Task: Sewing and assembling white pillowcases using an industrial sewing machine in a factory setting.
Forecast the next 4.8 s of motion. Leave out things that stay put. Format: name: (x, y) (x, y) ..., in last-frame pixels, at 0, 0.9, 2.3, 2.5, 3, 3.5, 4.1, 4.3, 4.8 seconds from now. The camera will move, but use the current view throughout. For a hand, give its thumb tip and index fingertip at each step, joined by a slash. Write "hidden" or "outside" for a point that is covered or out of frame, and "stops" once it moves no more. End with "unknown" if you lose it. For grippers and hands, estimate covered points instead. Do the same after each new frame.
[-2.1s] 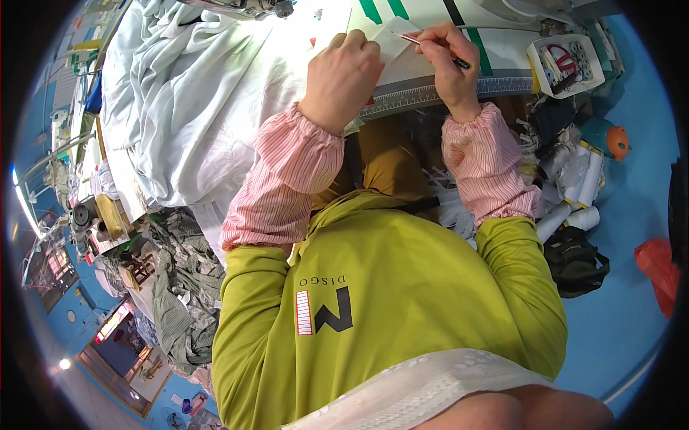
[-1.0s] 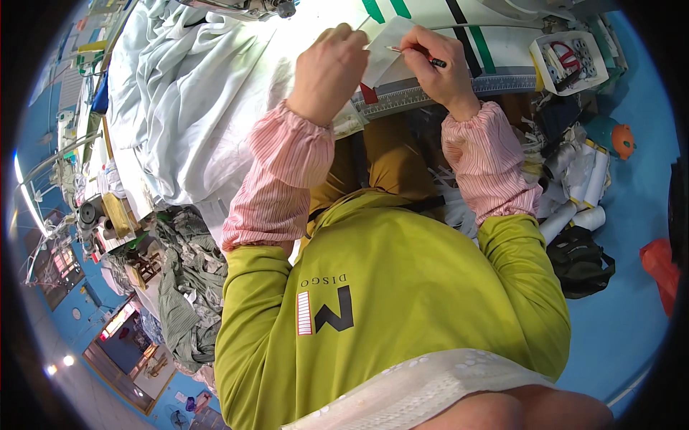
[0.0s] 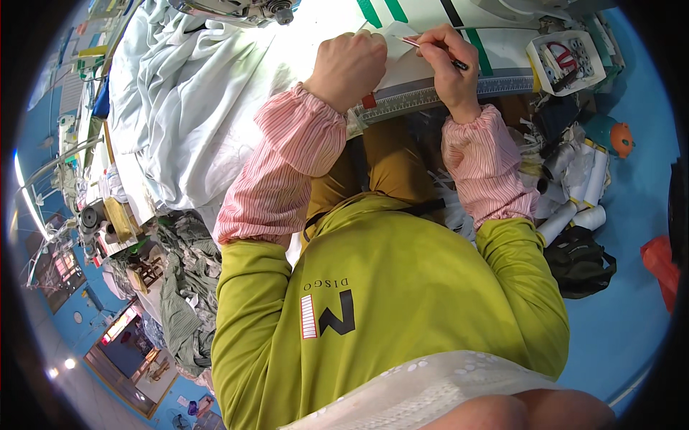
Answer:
teal thermos bottle: (600, 130) (600, 130) (600, 130) (600, 130) hidden hidden (408, 199) (388, 197) (401, 134)
orange thermos lid: (621, 139) (621, 139) (621, 139) (621, 139) (606, 128) (642, 134) (353, 348) (327, 340) (338, 268)
left hand: (372, 57)/(365, 55) (357, 48)/(352, 51) (381, 209)/(388, 200) (353, 213)/(360, 205) (268, 265)/(267, 260) (282, 251)/(281, 245) (389, 310)/(400, 290) (372, 299)/(358, 285) (394, 215)/(335, 187)
right hand: (425, 46)/(421, 47) (427, 42)/(423, 40) (511, 251)/(526, 251) (554, 185)/(577, 192) (588, 104)/(612, 106) (606, 106)/(636, 118) (410, 244)/(407, 189) (375, 242)/(368, 190) (370, 181)/(391, 150)

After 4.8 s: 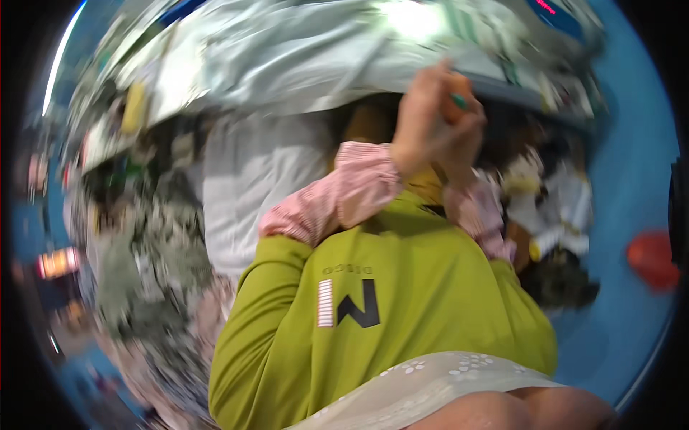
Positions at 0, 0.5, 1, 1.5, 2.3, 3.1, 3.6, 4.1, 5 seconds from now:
teal thermos bottle: (450, 120) (463, 192) (479, 153) (480, 153) (499, 130) (544, 77) (543, 67) stops
orange thermos lid: (456, 97) (486, 172) (500, 124) (504, 124) (512, 107) (460, 32) (455, 16) (467, 23) (467, 23)
left hand: (468, 121)/(455, 68) (463, 190)/(517, 152) (482, 143)/(501, 89) (481, 149)/(528, 118) (495, 113)/(537, 107) (468, 42)/(448, 14) (468, 27)/outside (449, 35)/(440, 7) (446, 87)/(450, 58)
right hand: (434, 124)/(458, 105) (443, 196)/(468, 140) (457, 155)/(499, 119) (461, 159)/(496, 115) (473, 133)/(510, 99) (536, 61)/(571, 69) (578, 241)/(581, 240) (552, 295)/(551, 296) (567, 296)/(562, 303)

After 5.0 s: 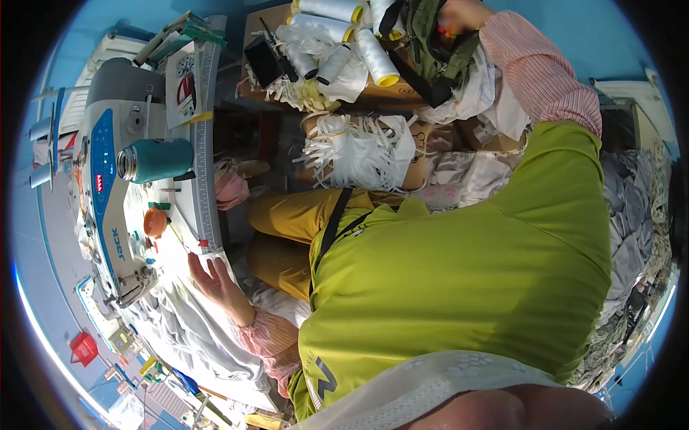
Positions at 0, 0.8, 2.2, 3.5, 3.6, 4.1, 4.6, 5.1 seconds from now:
red and black sachet: hidden hidden (242, 235) (235, 257) (235, 265) (224, 280) (236, 292) (246, 294)
thread snips: hidden hidden hidden hidden hidden hidden (226, 217) (241, 263)
left hand: (214, 262)/(190, 256) (223, 271)/(200, 264) (247, 235)/(243, 226) (233, 256)/(241, 257) (232, 261)/(239, 261) (221, 280)/(227, 274) (219, 290)/(224, 281) (235, 289)/(242, 284)
right hand: (442, 16)/(453, 24) (426, 14)/(427, 12) (220, 166)/(188, 152) (161, 201)/(153, 196) (148, 184)/(143, 180) (140, 178)/(134, 168) (215, 226)/(214, 234) (241, 286)/(234, 277)

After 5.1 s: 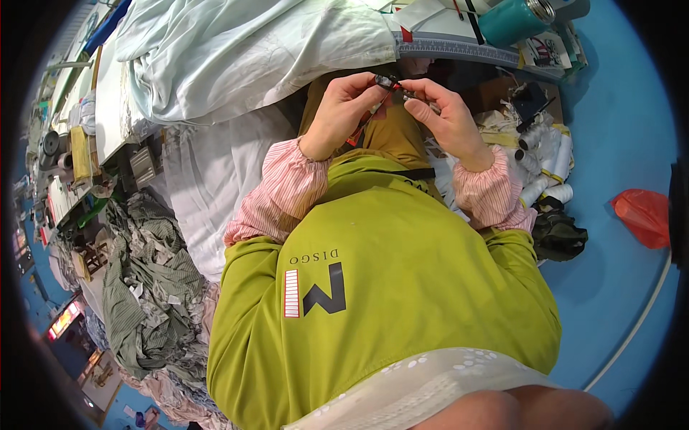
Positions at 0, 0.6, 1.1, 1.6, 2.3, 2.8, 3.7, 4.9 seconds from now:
teal thermos bottle: (515, 19) (515, 19) (515, 19) (515, 19) (515, 19) (515, 19) (515, 19) (546, 35)
red and black sachet: (374, 101) (398, 102) (407, 102) (407, 101) (386, 89) (383, 101) (407, 115) hidden
thread snips: (411, 96) (430, 101) (439, 103) (443, 108) (470, 51) (440, 2) (440, 2) hidden
left hand: (383, 86)/(390, 97) (409, 91)/(414, 103) (418, 91)/(421, 102) (421, 89)/(422, 101) (402, 70)/(406, 81) (394, 84)/(398, 93) (407, 110)/(416, 111) (440, 4)/outside
right hand: (405, 104)/(397, 85) (431, 107)/(422, 93) (443, 110)/(433, 94) (448, 114)/(438, 99) (469, 57)/(467, 45) (419, 15)/(421, 6) (430, 106)/(435, 100) (543, 68)/(554, 47)

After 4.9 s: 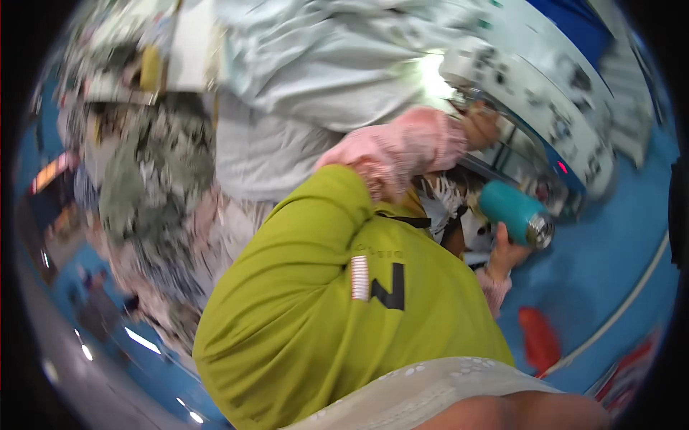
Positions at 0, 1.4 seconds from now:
teal thermos bottle: (515, 213) (183, 225)
left hand: (487, 118)/(488, 113) (214, 298)/(214, 297)
right hand: (500, 222)/(528, 211) (189, 248)/(165, 223)

